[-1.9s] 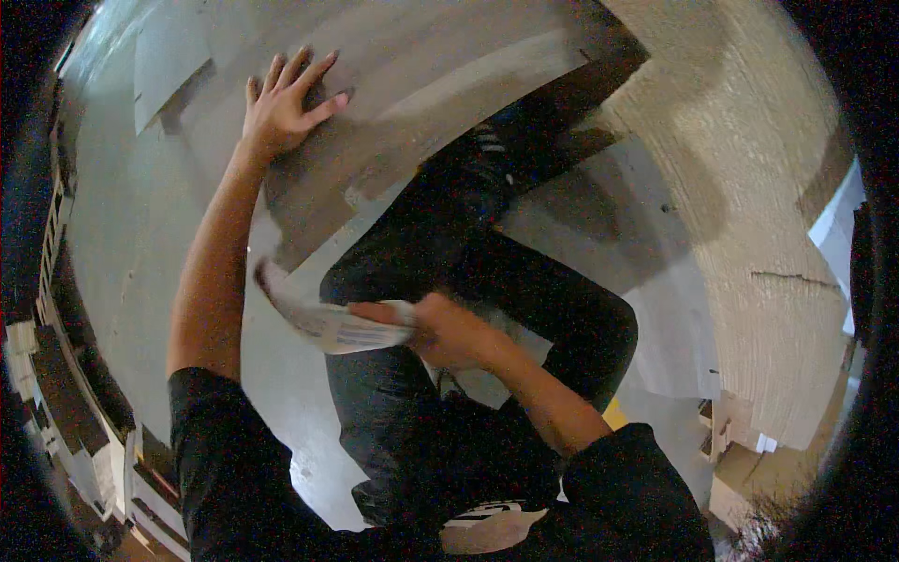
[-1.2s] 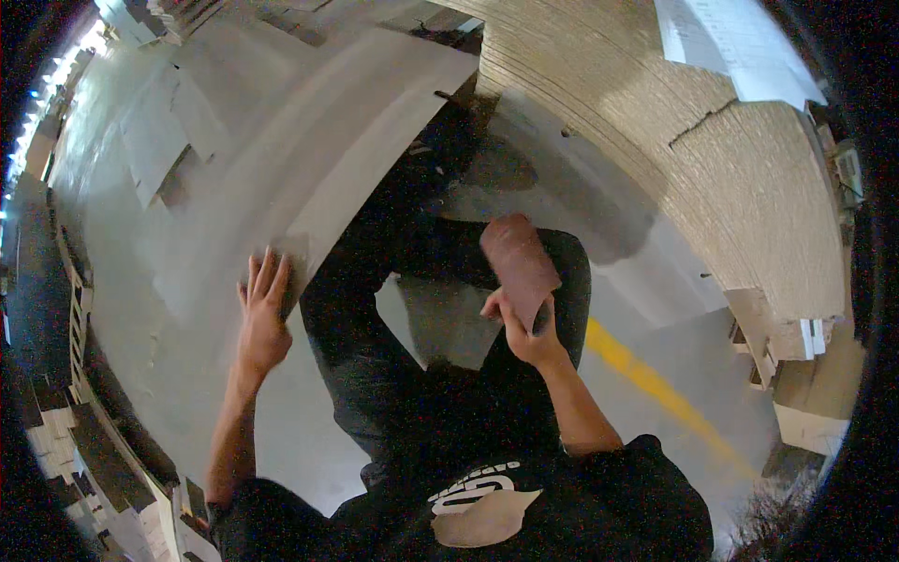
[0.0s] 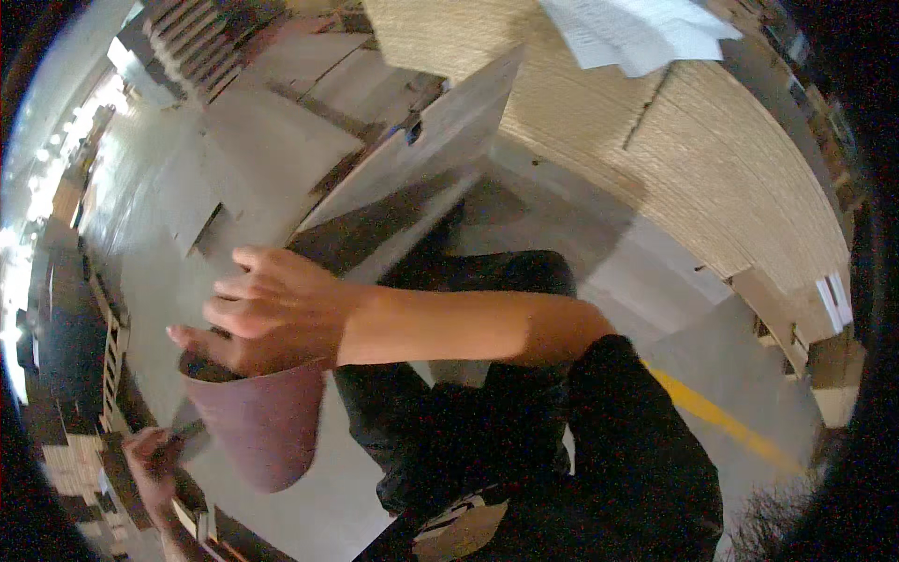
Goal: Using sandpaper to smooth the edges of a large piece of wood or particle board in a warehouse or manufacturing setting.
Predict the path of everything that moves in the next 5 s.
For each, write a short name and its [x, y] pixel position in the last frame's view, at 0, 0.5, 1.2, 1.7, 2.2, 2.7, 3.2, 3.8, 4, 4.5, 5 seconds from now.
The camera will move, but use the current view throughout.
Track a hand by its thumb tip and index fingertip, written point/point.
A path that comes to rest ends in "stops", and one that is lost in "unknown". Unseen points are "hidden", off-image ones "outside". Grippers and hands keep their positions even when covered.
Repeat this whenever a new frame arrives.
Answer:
reddish-brown sandpaper sheet: [261, 414] [251, 348] [675, 253] [619, 263] [617, 260] [559, 255] [461, 221] [447, 175] [421, 255] [385, 277] [393, 276]
grey wood-grain notched panel: [368, 225] [443, 261] [476, 224] [538, 234] [575, 223] stops
grey wood-grain notched panel: [267, 162] [267, 162] [267, 162] [267, 162] [265, 111] [258, 162] [263, 204] [290, 222] [307, 218] [314, 231] [315, 245]
left hand: [174, 451]/[156, 433] [153, 334]/[142, 309] [307, 161]/[296, 131] [300, 233]/[280, 205] [282, 233]/[279, 206] [339, 248]/[335, 225] [279, 260]/[273, 274] [338, 278]/[348, 289] [366, 272]/[374, 283] [358, 275]/[368, 275] [362, 267]/[370, 268]
right hand: [228, 344]/[187, 335] [261, 274]/[241, 232] [683, 192]/[691, 146] [618, 240]/[635, 219] [612, 239]/[618, 222] [524, 248]/[517, 252] [428, 223]/[429, 222] [426, 201]/[436, 181] [422, 277]/[416, 254] [436, 305]/[413, 267] [419, 306]/[404, 267]

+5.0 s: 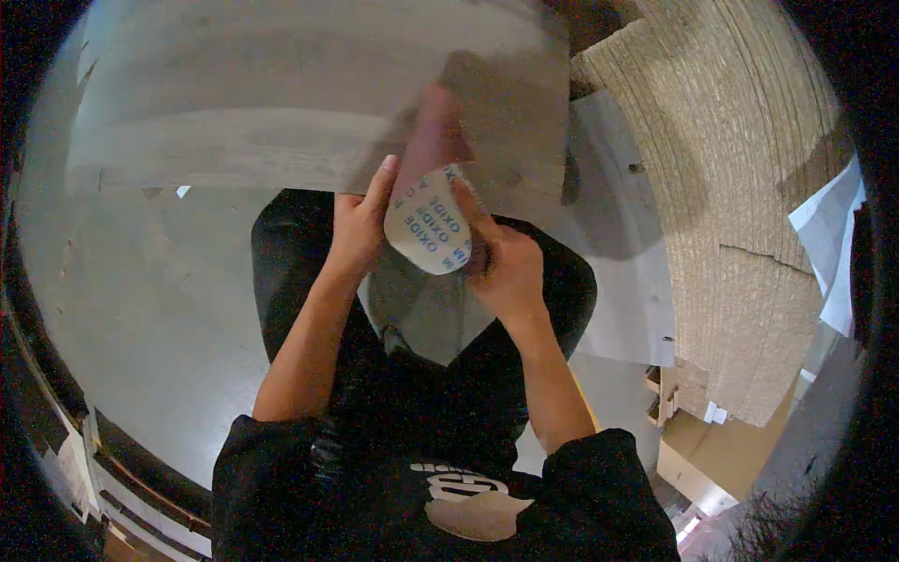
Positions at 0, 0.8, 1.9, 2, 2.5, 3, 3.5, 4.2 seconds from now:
reddish-brown sandpaper sheet: [431, 197] [542, 276] [501, 167] [504, 173] [517, 196] [522, 199] [489, 281] [504, 246]
grey wood-grain notched panel: [323, 96] [339, 102] [336, 111] [337, 111] [343, 120] [341, 121] [356, 131] [372, 129]
left hand: [394, 169]/[396, 164] [396, 166]/[406, 170] [406, 173]/[418, 187] [406, 174]/[419, 187] [421, 192]/[431, 210] [421, 194]/[431, 218] [438, 209]/[442, 236] [440, 205]/[449, 234]
right hand: [452, 260]/[458, 198] [481, 279]/[487, 271] [457, 231]/[473, 188] [456, 233]/[476, 187] [443, 249]/[475, 204] [434, 251]/[451, 216] [451, 261]/[461, 240] [479, 250]/[490, 233]

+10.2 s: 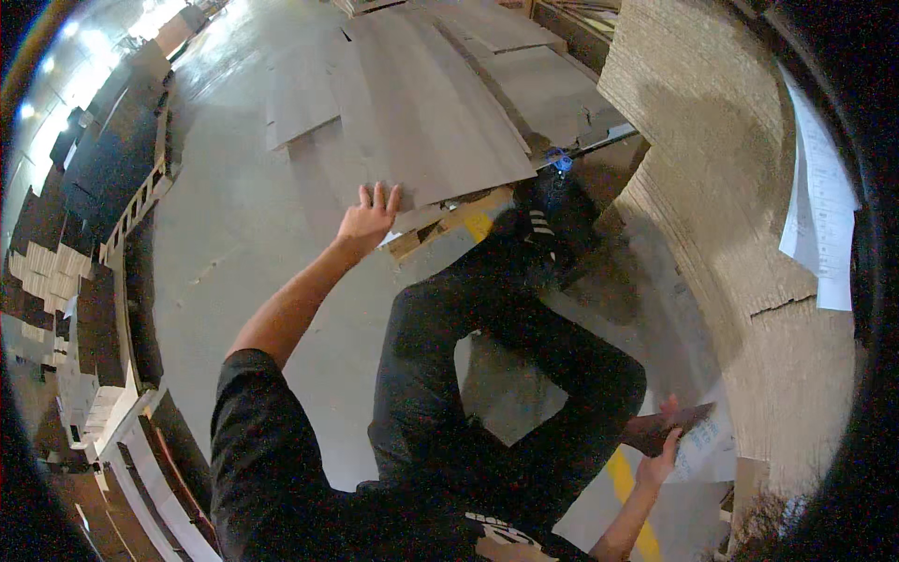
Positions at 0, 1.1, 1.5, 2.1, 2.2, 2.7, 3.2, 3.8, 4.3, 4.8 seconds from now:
reddish-brown sandpaper sheet: [681, 433] [693, 411] [722, 437] [717, 421] [725, 444] [727, 505] [701, 459] [708, 401] [551, 409] [735, 382]
grey wood-grain notched panel: [421, 112] [495, 203] [586, 259] [537, 236] [562, 261] [672, 366] [675, 326] stops
grey wood-grain notched panel: hidden hidden hidden [408, 66] [408, 66] [408, 66] [408, 66] [445, 117] [436, 203] [597, 174]
left hand: [382, 217]/[394, 188] [431, 229]/[452, 214] [495, 120]/[547, 101] [703, 308]/[734, 292] [742, 368]/[749, 354] [750, 458]/[753, 454] [652, 269]/[658, 256] [458, 231]/[470, 193] [490, 383]/[535, 341] [417, 95]/[392, 37]
right hand: [678, 430]/[672, 407] [682, 416]/[677, 390] [707, 435]/[711, 387] [712, 414]/[719, 406] [735, 443]/[739, 428] [721, 500]/[730, 504] [703, 461]/[701, 451] [703, 392]/[715, 391] [587, 366]/[574, 331] [739, 369]/[735, 354]

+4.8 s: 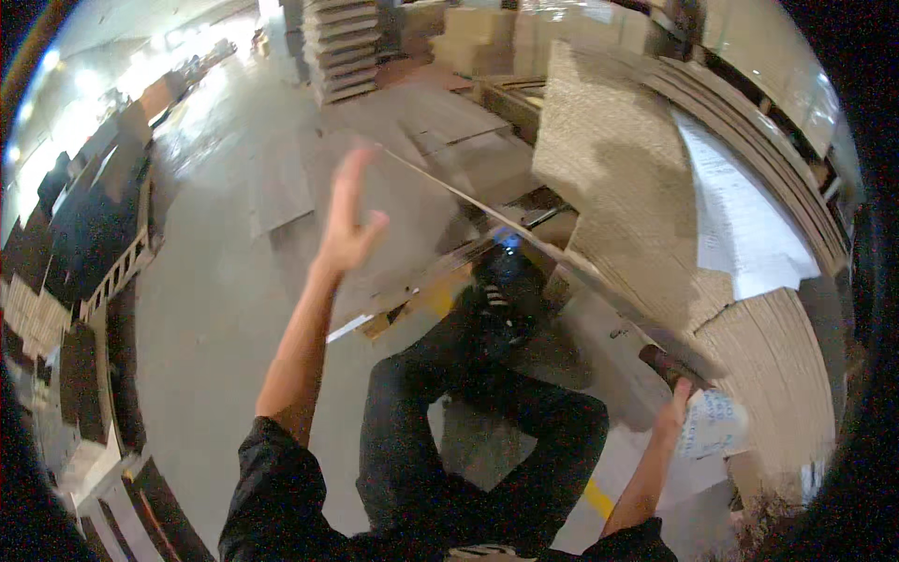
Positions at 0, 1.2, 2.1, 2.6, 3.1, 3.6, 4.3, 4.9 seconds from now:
reddish-brown sandpaper sheet: [697, 400] [701, 508] [671, 453] [662, 385] [550, 374] [712, 425] [723, 466] [722, 481]
grey wood-grain notched panel: [541, 246] [660, 346] [616, 334] [616, 334] [616, 334] hidden hidden hidden
grey wood-grain notched panel: [386, 204] [386, 204] [386, 204] [402, 200] [437, 254] [552, 323] [658, 358] [617, 355]
left hand: [387, 198]/[370, 152] [703, 311]/[711, 298] [417, 228]/[399, 208] [408, 297]/[411, 256] [480, 428]/[495, 385] [489, 354]/[522, 339] [615, 311]/[629, 295] [642, 350]/[656, 343]
right hand: [698, 388]/[692, 377] [704, 496]/[710, 496] [671, 461]/[674, 458] [654, 382]/[654, 376] [541, 367]/[537, 367] [701, 428]/[682, 426] [729, 464]/[721, 449] [725, 481]/[722, 482]

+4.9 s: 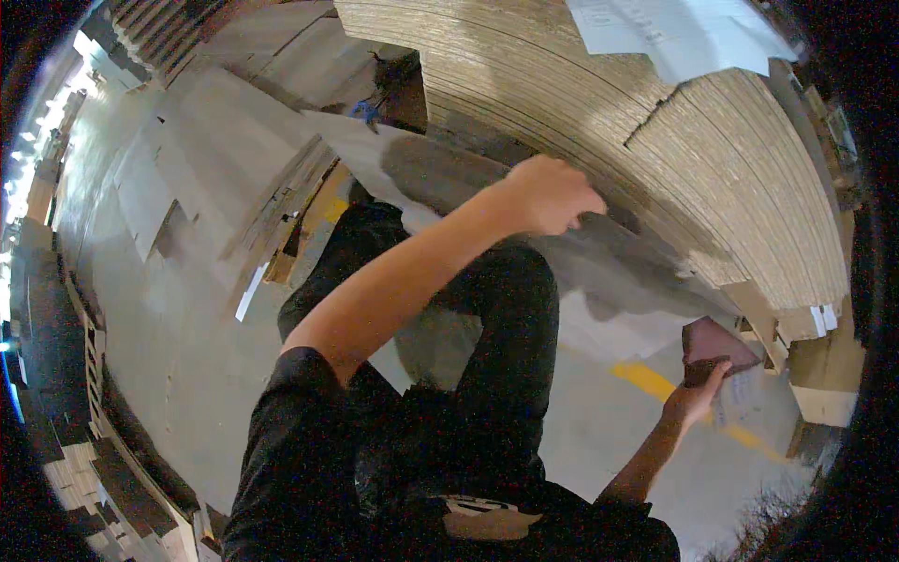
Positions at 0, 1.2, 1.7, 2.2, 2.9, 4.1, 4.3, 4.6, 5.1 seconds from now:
reddish-brown sandpaper sheet: [722, 362] [576, 245] [553, 275] [556, 289] [575, 301] [390, 300] [390, 301] [391, 291] [321, 134]
grey wood-grain notched panel: [541, 246] [468, 199] stops
grey wood-grain notched panel: [225, 155] [225, 155] [218, 152] [222, 176] [233, 195] [215, 221] [215, 221] [215, 221] [236, 206]
left hand: [577, 226]/[594, 211] [254, 215]/[222, 203] [257, 230]/[217, 211] [302, 257]/[256, 237] [266, 256]/[274, 269] [362, 300]/[350, 292] [366, 304]/[356, 294] [357, 290]/[350, 279] [254, 177]/[235, 161]
right hand: [726, 366]/[722, 359] [574, 243]/[598, 218] [548, 279]/[571, 244] [555, 291]/[571, 260] [573, 303]/[588, 275] [407, 360]/[426, 305] [406, 352]/[413, 324] [378, 350]/[380, 309] [334, 191]/[306, 161]

